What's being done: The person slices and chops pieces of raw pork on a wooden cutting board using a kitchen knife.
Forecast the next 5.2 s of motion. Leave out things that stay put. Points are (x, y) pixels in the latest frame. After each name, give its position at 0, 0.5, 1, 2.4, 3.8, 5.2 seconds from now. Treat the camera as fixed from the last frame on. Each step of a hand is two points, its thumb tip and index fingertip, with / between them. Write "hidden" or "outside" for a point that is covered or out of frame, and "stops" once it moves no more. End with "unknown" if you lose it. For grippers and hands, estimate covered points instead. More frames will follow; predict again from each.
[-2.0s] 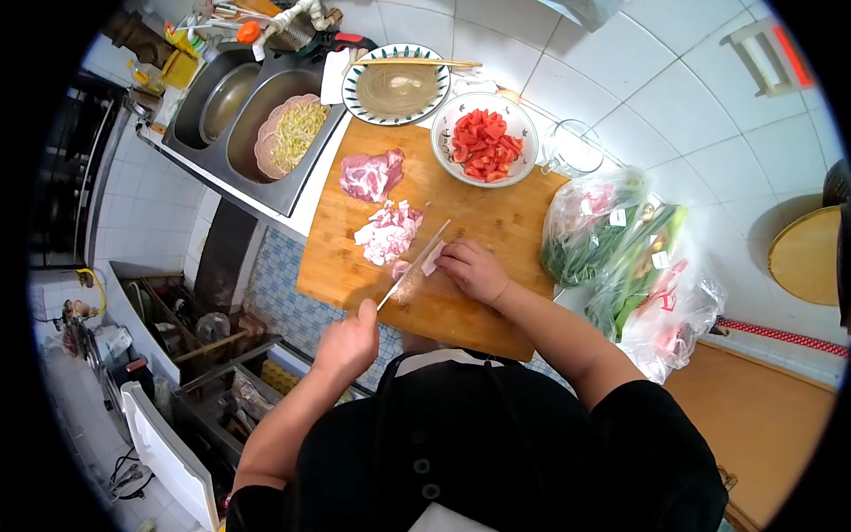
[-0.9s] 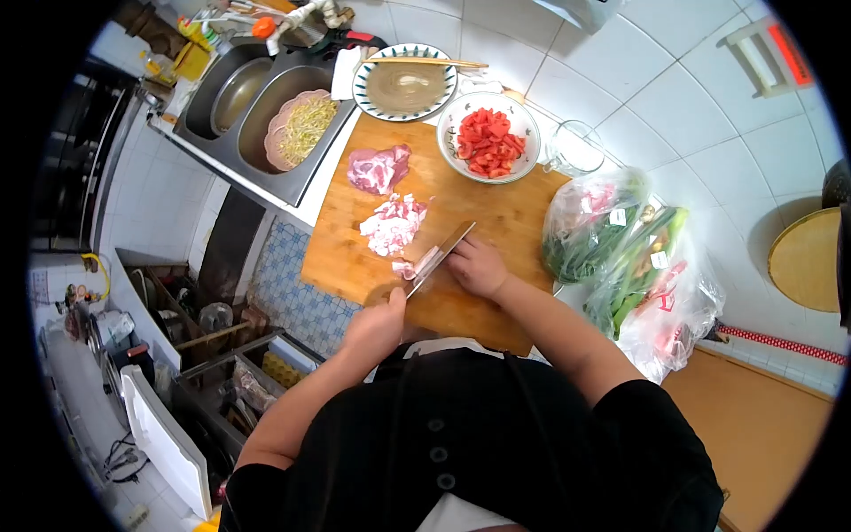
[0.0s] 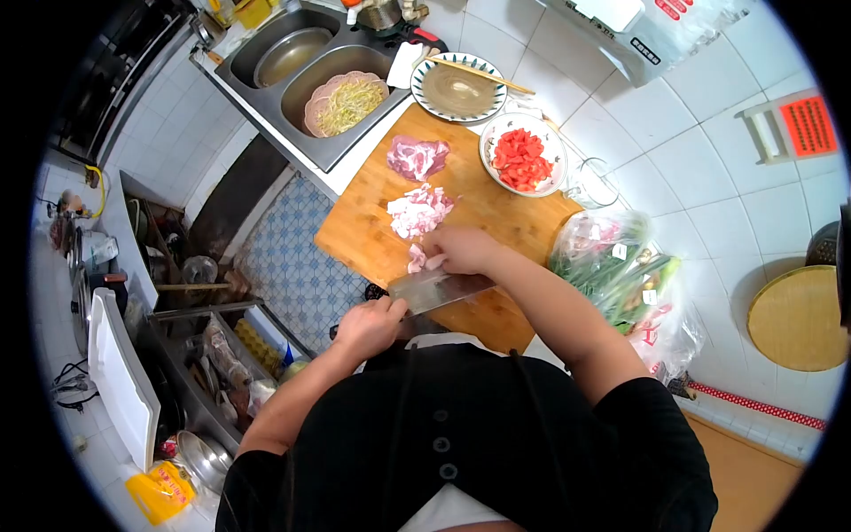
kitchen cleaver: (439, 289) (380, 276) (401, 250) (458, 256) (511, 231) (435, 252)
pale square of pork rind: (460, 249) (459, 243) (459, 251) (467, 264) hidden (519, 224)
left hand: (398, 318)/(396, 313) (348, 326)/(343, 316) (373, 321)/(364, 308) (406, 297)/(407, 285) (459, 265)/(457, 253) (381, 258)/(382, 253)
right hand: (442, 268)/(434, 254) (466, 276)/(461, 264) (462, 263)/(465, 252) (465, 262)/(469, 255) (468, 269)/(473, 262) (421, 224)/(414, 220)

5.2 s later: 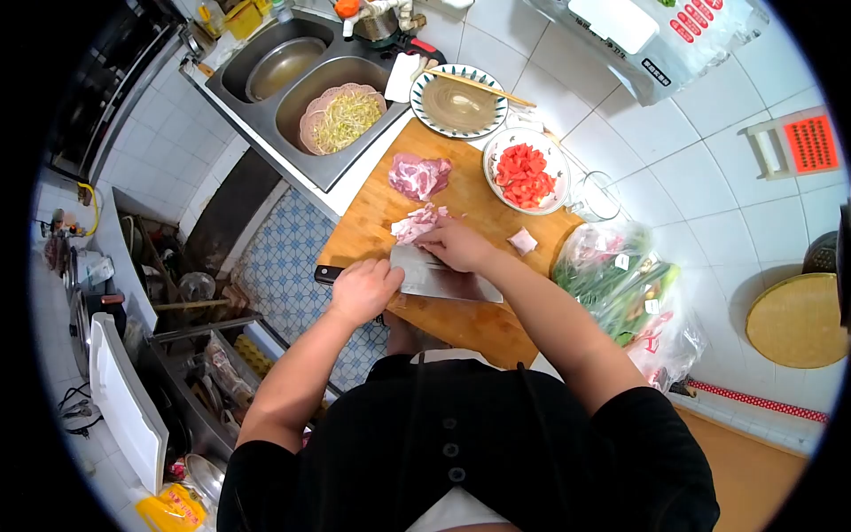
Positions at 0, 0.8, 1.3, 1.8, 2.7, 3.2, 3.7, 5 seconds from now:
kitchen cleaver: (443, 275) (373, 289) (385, 253) (419, 267) (421, 280) (480, 251) (450, 277) (481, 250)
small scrap of fatty pork: (429, 276) (429, 276) (429, 276) (442, 278) (442, 276) (446, 277) stops
left hand: (389, 283)/(390, 278) (321, 316)/(312, 311) (347, 311)/(334, 314) (379, 322)/(370, 316) (369, 327)/(369, 319) (430, 298)/(428, 290) (393, 326)/(392, 318) (432, 298)/(428, 286)
right hand: (427, 246)/(419, 242) (460, 250)/(457, 243) (431, 257)/(431, 249) (448, 290)/(444, 279) (444, 286)/(447, 282) (448, 283)/(449, 277) (454, 284)/(457, 281) (453, 285)/(458, 285)

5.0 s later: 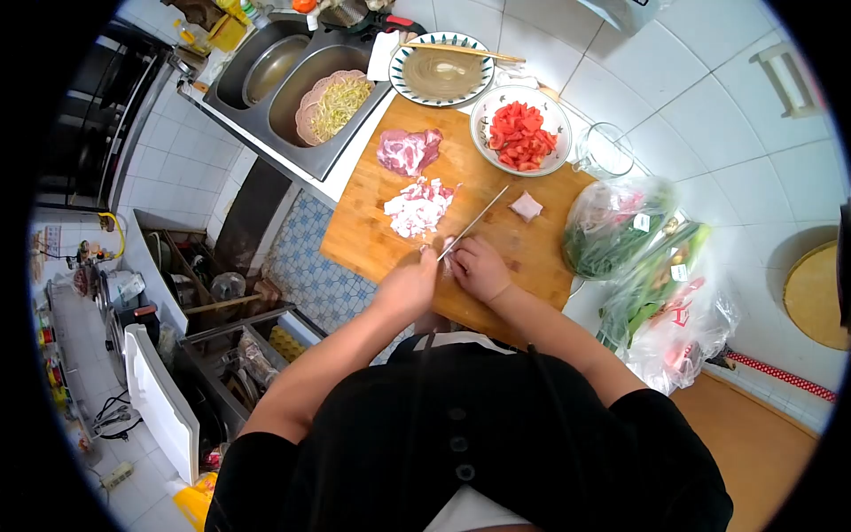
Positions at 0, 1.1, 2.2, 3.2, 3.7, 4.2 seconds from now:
kitchen cleaver: (475, 221) (432, 252) (432, 204) (390, 216) (395, 255) (369, 271)
pile of chopped fatty pork: (418, 207) (418, 207) (404, 208) (375, 200) (409, 210) (418, 208)
left hand: (426, 276)/(422, 264) (393, 304)/(384, 293) (407, 261)/(396, 250) (339, 257)/(335, 252) (347, 269)/(342, 268) (329, 307)/(320, 300)
right hand: (451, 261)/(455, 260) (459, 254)/(462, 252) (461, 262)/(458, 251) (472, 173)/(466, 161) (405, 197)/(398, 193) (402, 156)/(399, 137)

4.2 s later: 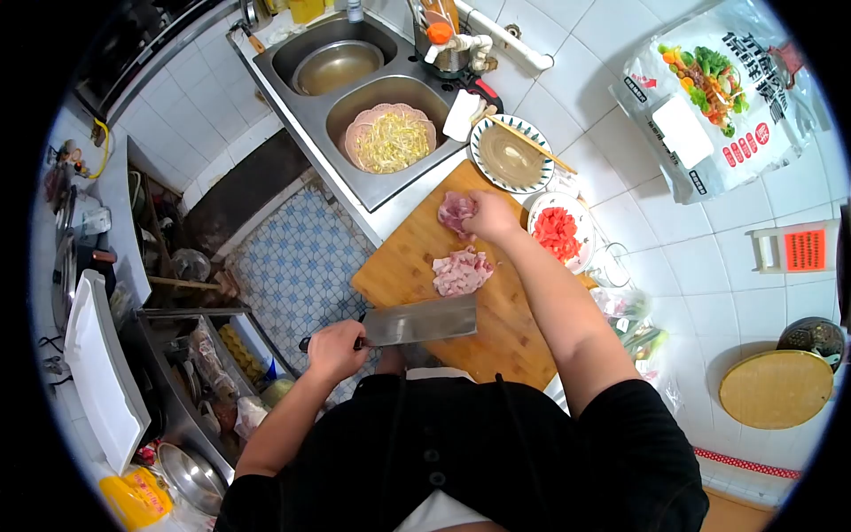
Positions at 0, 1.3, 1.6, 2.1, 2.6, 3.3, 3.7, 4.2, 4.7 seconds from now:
kitchen cleaver: (419, 321) (496, 333) (491, 325) (488, 338) (516, 324) (550, 324) (496, 336) (465, 321) (461, 295)
large chunk of raw pork: (457, 213) (522, 326) (511, 318) (518, 328) (516, 333) (517, 336) (552, 330) (561, 295) (561, 295)
piece of lean pork: hidden hidden hidden hidden hidden (520, 317) (520, 317) (507, 324) (473, 322)
left hand: (364, 344)/(360, 336) (456, 368)/(448, 359) (456, 360)/(448, 348) (445, 368)/(438, 358) (477, 341)/(472, 329) (502, 343)/(503, 337) (446, 359)/(441, 352) (420, 361)/(411, 355) (419, 336)/(409, 325)
right hand: (467, 223)/(465, 203) (514, 343)/(525, 334) (512, 331)/(527, 314) (515, 344)/(525, 335) (510, 349)/(519, 340) (512, 357)/(520, 351) (562, 343)/(571, 336) (516, 341)/(512, 321) (486, 334)/(482, 318)

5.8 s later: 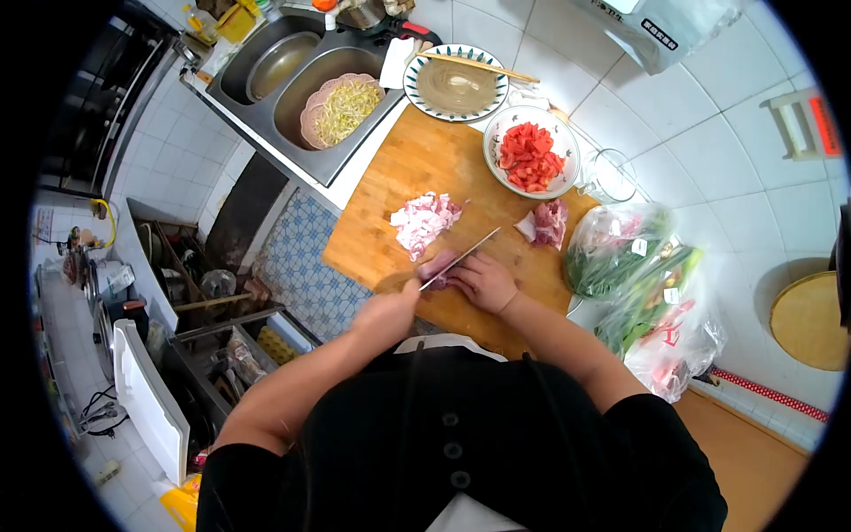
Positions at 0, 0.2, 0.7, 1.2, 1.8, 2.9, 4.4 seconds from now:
kitchen cleaver: (459, 259) (460, 255) (468, 275) (396, 280) (393, 272) (433, 266) (471, 252)
strip of lean pork: hidden hidden (450, 260) (445, 248) (464, 198) stops
left hand: (408, 302)/(408, 292) (409, 303)/(410, 291) (410, 310)/(406, 302) (363, 331)/(356, 324) (363, 330)/(355, 324) (382, 316)/(381, 309) (419, 301)/(417, 292)
right hand: (453, 285)/(450, 274) (451, 284)/(448, 275) (515, 265)/(512, 250) (451, 251)/(447, 242) (453, 285)/(454, 268) (447, 279)/(448, 271) (454, 278)/(455, 274)

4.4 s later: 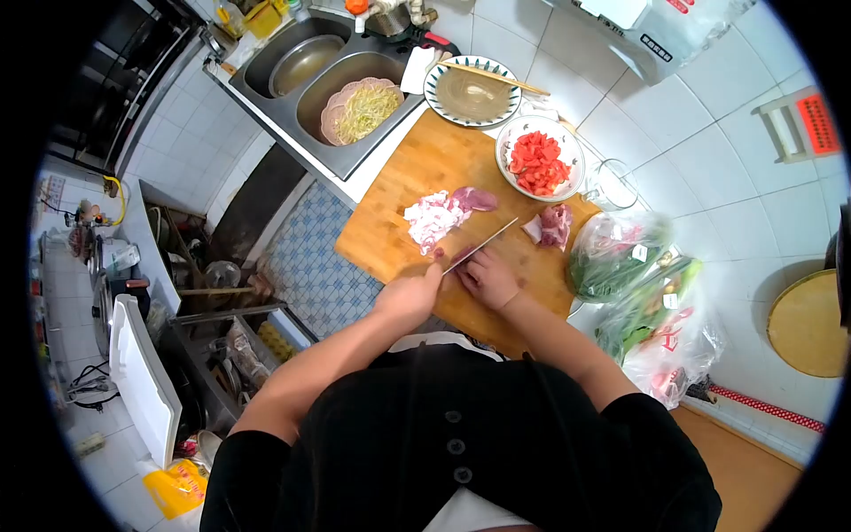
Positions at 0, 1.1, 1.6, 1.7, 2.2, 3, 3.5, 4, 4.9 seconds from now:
kitchen cleaver: (480, 246) (452, 264) (496, 246) (476, 258) (469, 263) (469, 265) (453, 244) (440, 230) (438, 240)
piece of lean pork: (464, 267) (464, 267) (470, 265) (468, 267) (468, 267) (471, 270) (476, 273) (455, 247) (455, 243)
left hand: (428, 290)/(426, 282) (393, 312)/(395, 300) (438, 288)/(441, 271) (419, 298)/(422, 284) (414, 305)/(413, 296) (415, 307)/(412, 298) (402, 279)/(397, 267) (389, 276)/(389, 261) (381, 283)/(382, 274)
right hand: (462, 273)/(463, 269) (470, 280)/(473, 276) (470, 280)/(473, 275) (469, 279)/(474, 276) (470, 279)/(474, 276) (474, 279)/(479, 279) (479, 284)/(483, 273) (455, 253)/(459, 243) (456, 252)/(459, 248)

